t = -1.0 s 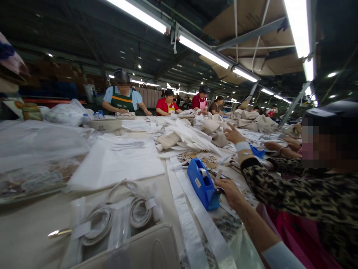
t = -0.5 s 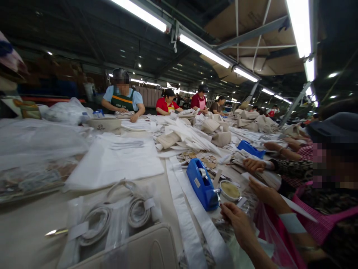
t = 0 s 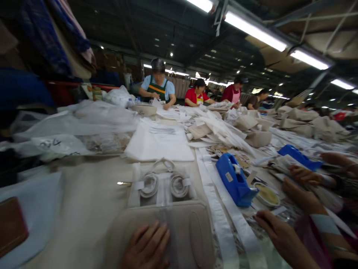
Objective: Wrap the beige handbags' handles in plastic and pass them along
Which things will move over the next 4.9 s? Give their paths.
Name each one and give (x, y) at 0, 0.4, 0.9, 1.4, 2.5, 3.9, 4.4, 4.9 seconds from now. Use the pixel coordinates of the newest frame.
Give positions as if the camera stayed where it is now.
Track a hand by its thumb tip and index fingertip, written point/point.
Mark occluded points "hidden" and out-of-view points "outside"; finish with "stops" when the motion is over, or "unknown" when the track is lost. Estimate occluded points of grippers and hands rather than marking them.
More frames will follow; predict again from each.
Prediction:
beige handbag with plastic-wrapped handles: (161, 220) (162, 228) (163, 225) (163, 224) (156, 222) hidden hidden (153, 216)
piece of clear tape: (255, 214) (215, 214) (163, 214) hidden hidden hidden hidden hidden
left hand: (167, 258)/(170, 237) (168, 256)/(172, 235) (169, 252)/(170, 235) (168, 253)/(168, 240) (144, 185)/(136, 191) unknown
right hand: (253, 217)/(254, 221) (183, 231)/(186, 236) (167, 207)/(169, 209) (166, 197)/(166, 200) (173, 189)/(169, 181) unknown

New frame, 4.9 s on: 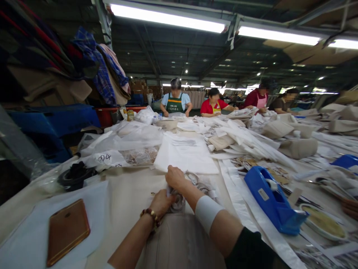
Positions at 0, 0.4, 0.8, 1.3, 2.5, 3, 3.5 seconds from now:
beige handbag with plastic-wrapped handles: (182, 230) (200, 229) (196, 225) (196, 226) (190, 226) stops
left hand: (177, 195)/(174, 200) (181, 188)/(177, 179) (207, 193)/(204, 185) (221, 194)/(213, 186) (216, 192)/(211, 192) (216, 191)/(212, 193) (214, 195)/(213, 194)
right hand: (164, 172)/(169, 169) (213, 172)/(216, 177) (207, 180)/(215, 184) (208, 176)/(211, 184) (206, 177)/(208, 175) stops

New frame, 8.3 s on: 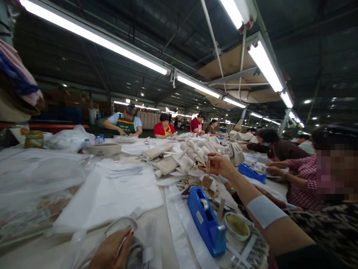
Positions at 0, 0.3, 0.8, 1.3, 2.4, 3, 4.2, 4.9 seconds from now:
beige handbag with plastic-wrapped handles: (120, 262) (120, 262) (120, 262) (120, 262) (120, 262) (120, 262) (124, 263) (135, 244)
brown hang tag with string: (207, 182) (209, 210) outside outside outside outside (160, 216) (151, 210)
left hand: (132, 236)/(135, 230) (167, 220)/(171, 217) (200, 261)/(202, 260) (193, 268)/(184, 267) (174, 252)/(167, 261) (172, 255)/outside (132, 218)/(135, 219) (128, 223)/(133, 230)
right hand: (208, 156)/(208, 155) (209, 174)/(206, 168) (201, 217)/(196, 208) outside/(191, 244) outside outside (141, 215)/(140, 212) (134, 214)/(137, 212)

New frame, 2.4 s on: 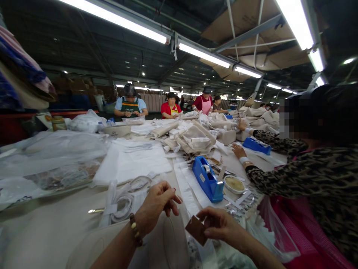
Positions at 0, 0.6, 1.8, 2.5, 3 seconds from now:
beige handbag with plastic-wrapped handles: (134, 232) (134, 232) (145, 206) (153, 196) hidden
brown hang tag with string: (197, 229) (193, 236) (169, 177) (162, 171) (158, 170)
left hand: (178, 188)/(174, 195) (177, 190)/(173, 199) (148, 177)/(150, 179) (145, 180)/(149, 185) unknown
right hand: (202, 235)/(196, 218) (188, 214)/(187, 215) (154, 175)/(153, 174) (148, 173)/(151, 173) (143, 170)/(147, 172)

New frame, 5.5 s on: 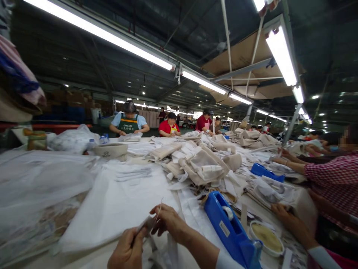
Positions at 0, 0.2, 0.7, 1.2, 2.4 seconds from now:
beige handbag with plastic-wrapped handles: (159, 260) outside outside outside outside
left hand: (141, 227)/(140, 235) (133, 227)/(134, 235) (149, 230)/(149, 223) (147, 227)/(145, 217) unknown
right hand: (153, 211)/(150, 215) (158, 228)/(154, 222) (149, 221)/(150, 225) (163, 210)/(164, 208) outside

